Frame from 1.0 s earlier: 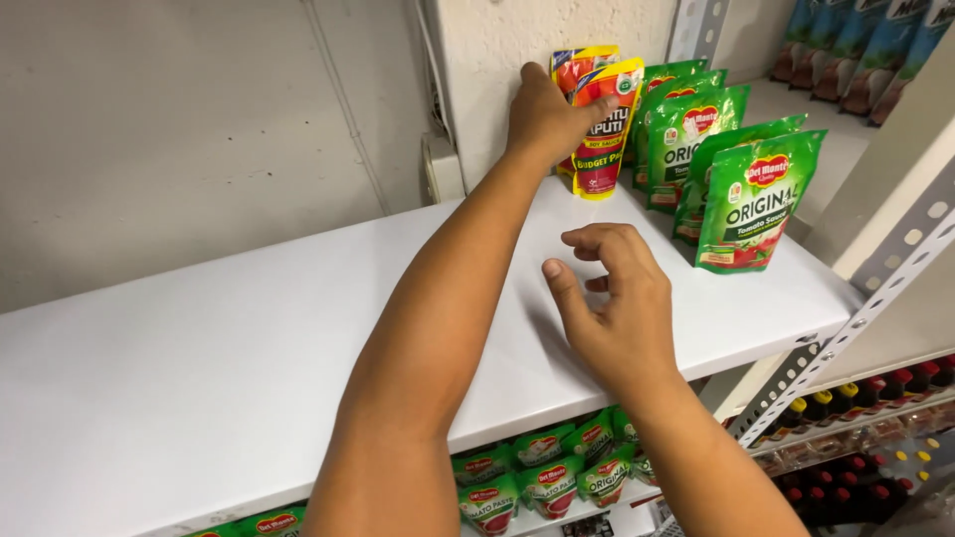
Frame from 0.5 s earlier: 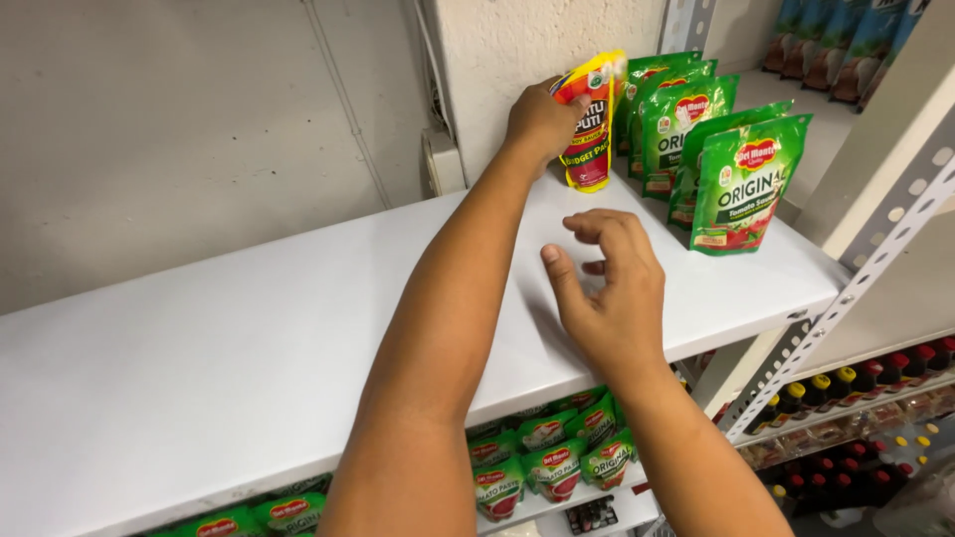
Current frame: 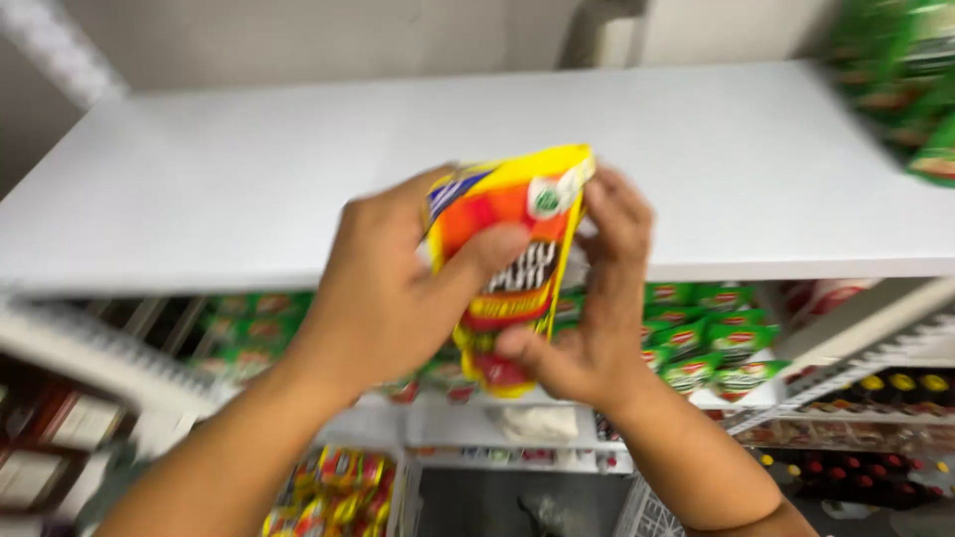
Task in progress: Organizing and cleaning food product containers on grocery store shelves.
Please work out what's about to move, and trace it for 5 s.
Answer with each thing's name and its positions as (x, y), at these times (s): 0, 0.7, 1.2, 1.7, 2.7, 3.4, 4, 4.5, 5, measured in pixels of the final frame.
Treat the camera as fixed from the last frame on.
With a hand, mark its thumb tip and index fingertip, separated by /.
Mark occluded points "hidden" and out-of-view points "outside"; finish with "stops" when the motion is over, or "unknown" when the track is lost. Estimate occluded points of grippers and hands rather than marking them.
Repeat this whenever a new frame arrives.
red and yellow Datu Puti soy sauce pouches: (507, 268) (320, 512) (320, 522) (320, 522) (320, 522) (320, 522) (320, 522) (320, 522) hidden
left hand: (524, 231)/(510, 205) outside/(260, 531) outside outside outside outside unknown
right hand: (497, 331)/(602, 196) outside/(282, 504) (346, 506)/(376, 434) outside outside outside outside outside outside

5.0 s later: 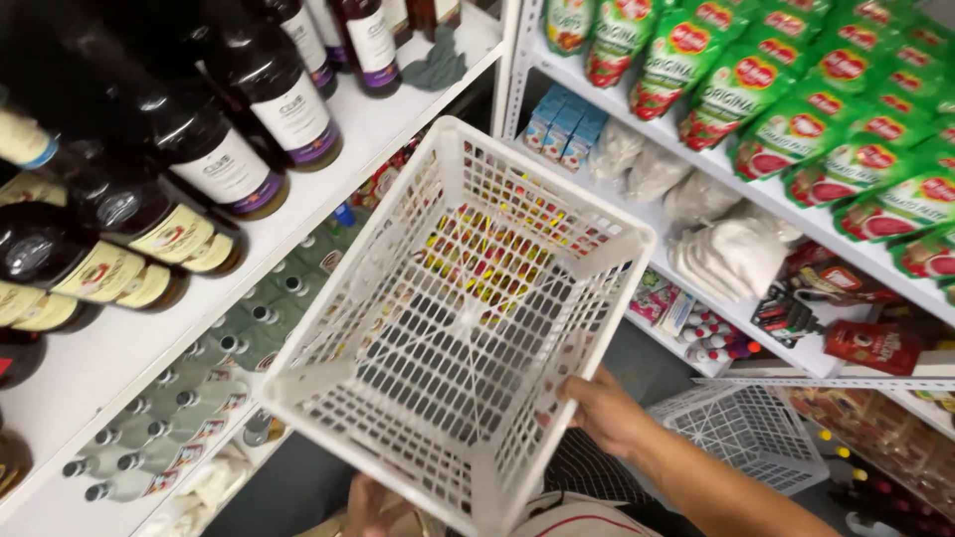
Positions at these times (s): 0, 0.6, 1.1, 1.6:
empty white plastic crate: (463, 321) (510, 217) (507, 175) (520, 160)
left hand: (384, 483)/(392, 454) (455, 334)/(427, 316) (452, 292)/(421, 273) (471, 258)/(409, 230)
right hand: (561, 393)/(552, 361) (561, 287)/(561, 268) (554, 250)/(557, 237) (569, 228)/(588, 236)

